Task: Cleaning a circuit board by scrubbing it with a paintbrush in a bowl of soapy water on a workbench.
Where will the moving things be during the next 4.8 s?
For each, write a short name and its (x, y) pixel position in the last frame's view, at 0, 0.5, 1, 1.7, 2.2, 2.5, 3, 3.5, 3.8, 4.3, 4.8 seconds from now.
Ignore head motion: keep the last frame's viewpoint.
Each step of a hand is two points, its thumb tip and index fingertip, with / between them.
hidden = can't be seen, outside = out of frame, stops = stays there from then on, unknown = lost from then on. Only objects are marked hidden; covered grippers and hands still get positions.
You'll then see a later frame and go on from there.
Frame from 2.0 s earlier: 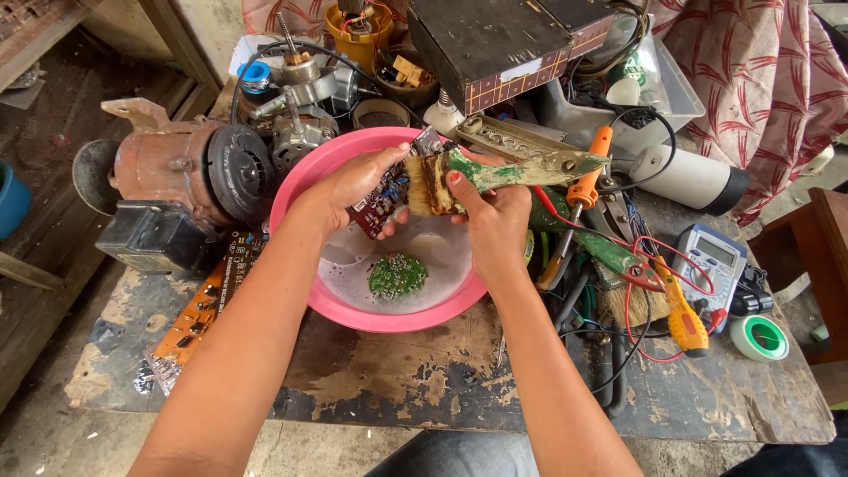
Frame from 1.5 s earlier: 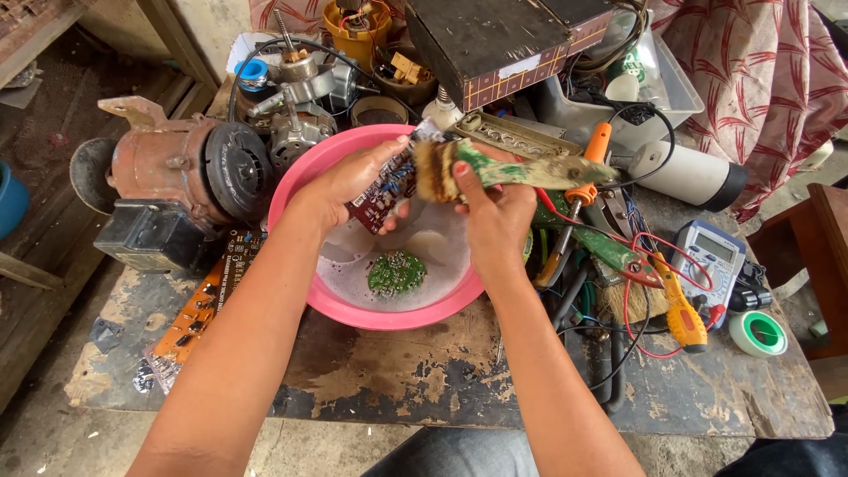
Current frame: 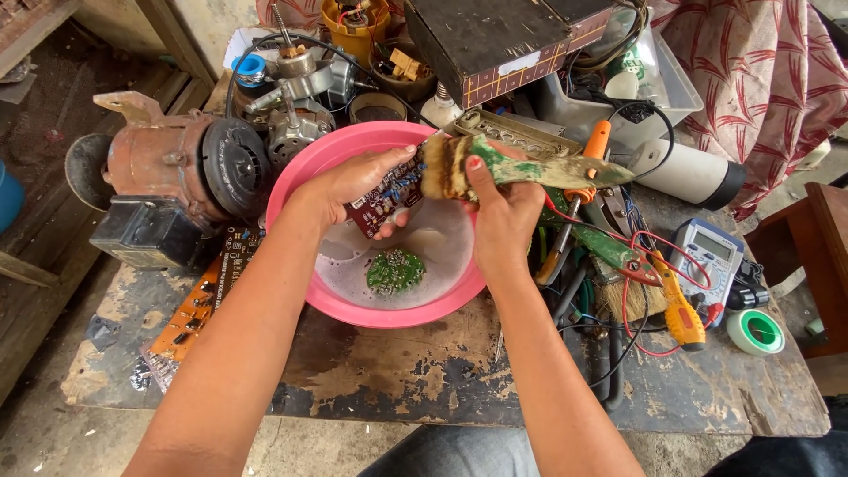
maroon circuit board: (396, 187) (397, 187) (394, 184) (396, 187) (398, 190) (397, 189) (417, 209) (442, 231) (401, 209) (393, 198) (397, 201)
left hand: (417, 152)/(409, 168) (417, 151)/(409, 167) (411, 141)/(406, 159) (419, 148)/(417, 168) (421, 154)/(420, 175) (422, 153)/(419, 173) (434, 227)/(405, 213) (427, 240)/(408, 211) (433, 182)/(429, 210) (411, 144)/(425, 172) (413, 139)/(435, 213)
right hand: (472, 159)/(478, 147) (466, 167)/(471, 161) (463, 177)/(471, 167) (486, 172)/(490, 163) (485, 160)/(492, 151) (473, 156)/(478, 145) (490, 172)/(494, 169) (490, 179)/(493, 180) (501, 171)/(502, 168) (460, 171)/(464, 171) (481, 154)/(485, 145)

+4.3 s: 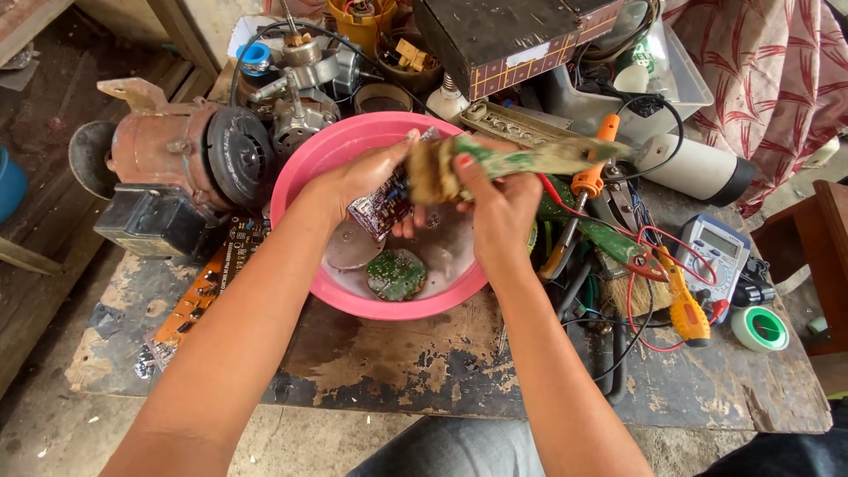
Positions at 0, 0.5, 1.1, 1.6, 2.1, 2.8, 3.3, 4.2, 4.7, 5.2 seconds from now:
maroon circuit board: (396, 191) (401, 194) (398, 191) (400, 194) (399, 191) (400, 166) (391, 185) (398, 197) stops
green-handled paintbrush: (510, 162) (530, 165) (522, 163) (528, 165) (522, 163) (489, 168) (505, 163) (527, 161) stops
left hand: (415, 136)/(428, 165) (417, 131)/(438, 206) (416, 132)/(431, 207) (417, 137)/(435, 206) (417, 131)/(435, 205) (404, 129)/(414, 135) (411, 129)/(431, 198) (421, 137)/(444, 186) (424, 143)/(446, 191) (421, 140)/(442, 199)
right hand: (464, 164)/(468, 164) (486, 146)/(489, 137) (472, 149)/(475, 143) (479, 151)/(482, 142) (472, 152)/(473, 150) (445, 172)/(450, 167) (459, 162)/(463, 164) (490, 163)/(491, 170) (498, 168)/(498, 176) (498, 165)/(499, 170)

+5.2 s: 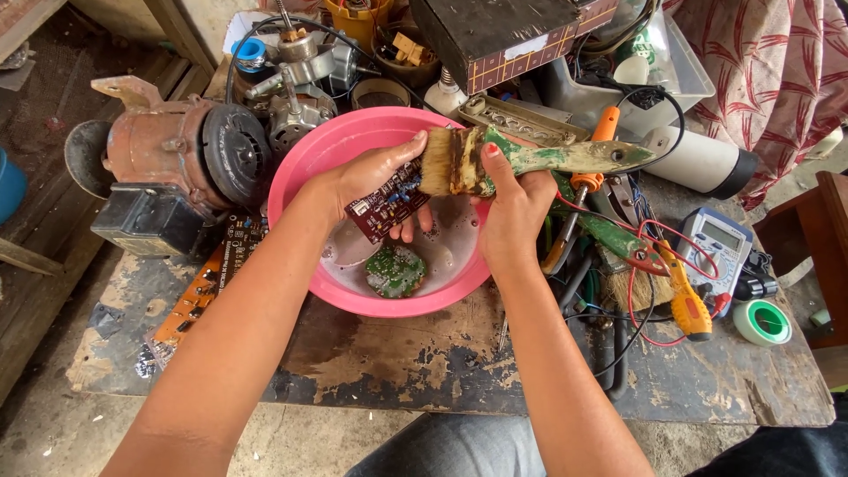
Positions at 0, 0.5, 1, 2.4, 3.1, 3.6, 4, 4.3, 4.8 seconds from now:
maroon circuit board: (400, 195) (400, 197) (399, 194) (396, 186) (398, 189) (397, 188) (396, 188) (397, 188) (397, 164)
green-handled paintbrush: (530, 159) (532, 163) (529, 163) (507, 161) (526, 161) (514, 163) (521, 161) (524, 162) (489, 164)
left hand: (422, 138)/(444, 198) (426, 139)/(443, 200) (423, 132)/(447, 190) (414, 126)/(434, 187) (421, 131)/(442, 187) (412, 126)/(429, 200) (418, 131)/(438, 196) (416, 128)/(442, 186) (404, 119)/(406, 126)
right hand: (500, 163)/(500, 168) (506, 165)/(503, 175) (497, 166)/(496, 171) (473, 170)/(478, 172) (488, 162)/(491, 167) (472, 165)/(476, 169) (482, 161)/(485, 167) (477, 153)/(480, 153) (451, 184)/(459, 185)

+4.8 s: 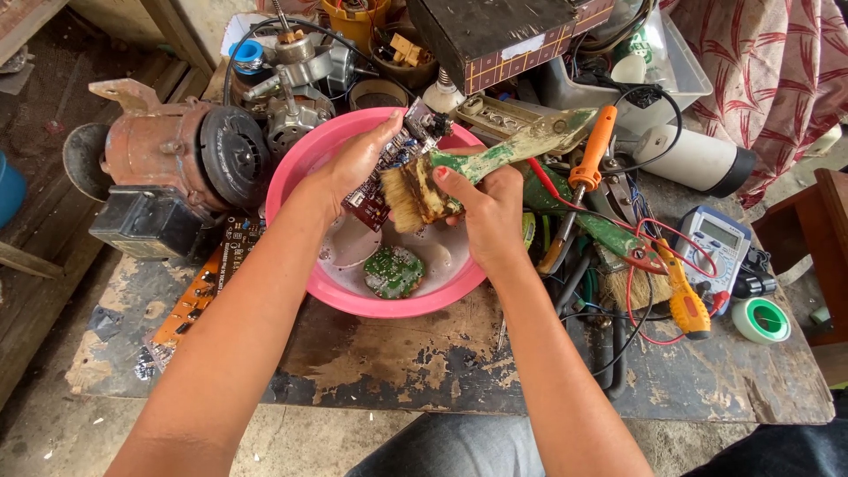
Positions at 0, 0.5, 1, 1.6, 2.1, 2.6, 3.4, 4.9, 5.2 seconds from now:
maroon circuit board: (394, 162) (392, 182) (388, 184) (395, 166) (394, 165) (391, 166) (394, 187) (399, 181) (391, 171)
green-handled paintbrush: (485, 162) (507, 158) (506, 157) (489, 163) (488, 161) (486, 162) (516, 159) (520, 158) (493, 161)
left hand: (400, 117)/(402, 124) (396, 118)/(415, 162) (406, 127)/(427, 197) (401, 125)/(408, 133) (393, 124)/(406, 132) (406, 124)/(427, 193) (415, 126)/(437, 198) (417, 125)/(437, 187) (405, 118)/(404, 135)
right hand: (448, 181)/(456, 182) (467, 167)/(471, 165) (463, 166)/(468, 170) (446, 172)/(452, 175) (440, 164)/(447, 164) (452, 179)/(458, 178) (469, 153)/(472, 160) (473, 152)/(472, 157) (447, 155)/(448, 161)

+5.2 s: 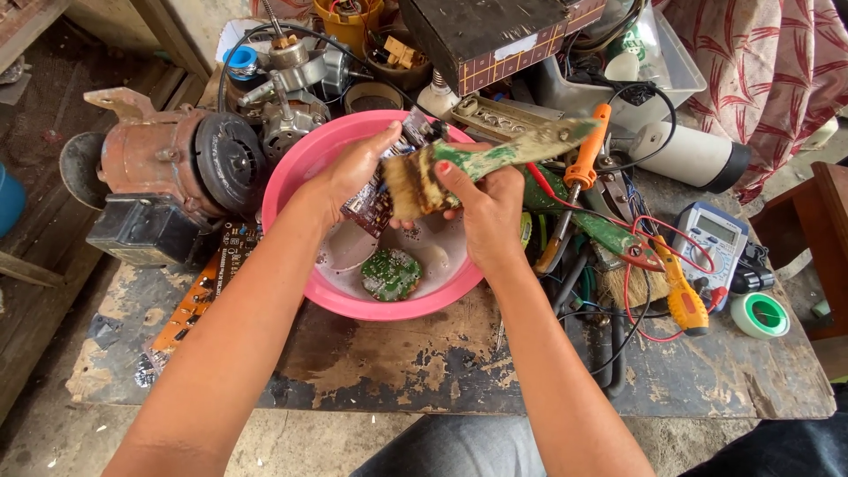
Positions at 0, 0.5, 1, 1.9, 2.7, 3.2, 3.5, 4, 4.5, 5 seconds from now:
maroon circuit board: (386, 172) (387, 172) (385, 188) (386, 180) (394, 162) (393, 165) (386, 192) (385, 186) (393, 165) (398, 163)
green-handled paintbrush: (486, 160) (482, 162) (495, 158) (495, 161) (463, 169) (460, 170) (501, 159) (491, 162) (477, 165) (468, 170)
left hand: (398, 120)/(398, 136) (400, 125)/(400, 140) (399, 125)/(420, 188) (393, 123)/(417, 188) (395, 133)/(398, 131) (399, 134)/(401, 133) (405, 131)/(426, 204) (406, 142)/(429, 175) (404, 132)/(425, 178) (405, 131)/(401, 134)
right hand: (441, 156)/(442, 161) (435, 168)/(440, 162) (447, 161)/(451, 159) (444, 153)/(447, 156) (437, 164)/(441, 161) (429, 170)/(432, 165) (465, 169)/(465, 169) (448, 162)/(451, 164) (426, 171)/(431, 163) (410, 184)/(417, 172)

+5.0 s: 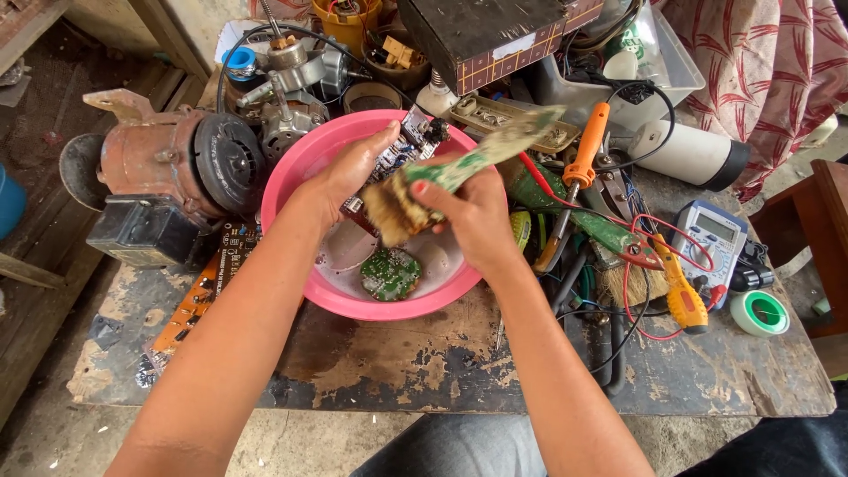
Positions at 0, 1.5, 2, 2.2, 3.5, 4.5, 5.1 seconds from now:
maroon circuit board: (392, 162) (390, 159) (389, 161) (388, 177) (389, 186) (385, 186) (391, 157)
green-handled paintbrush: (461, 168) (462, 165) (477, 160) (501, 154) (510, 158) (502, 157) (458, 169)
left hand: (399, 130)/(395, 133) (391, 129)/(392, 130) (401, 123)/(396, 131) (396, 122)/(416, 194) (405, 128)/(434, 193) (399, 124)/(420, 198) (395, 118)/(388, 129)
right hand: (404, 183)/(410, 170) (436, 164)/(442, 161) (426, 166)/(432, 163) (464, 169)/(467, 163) (469, 162)/(471, 156) (453, 156)/(456, 149) (406, 186)/(413, 167)

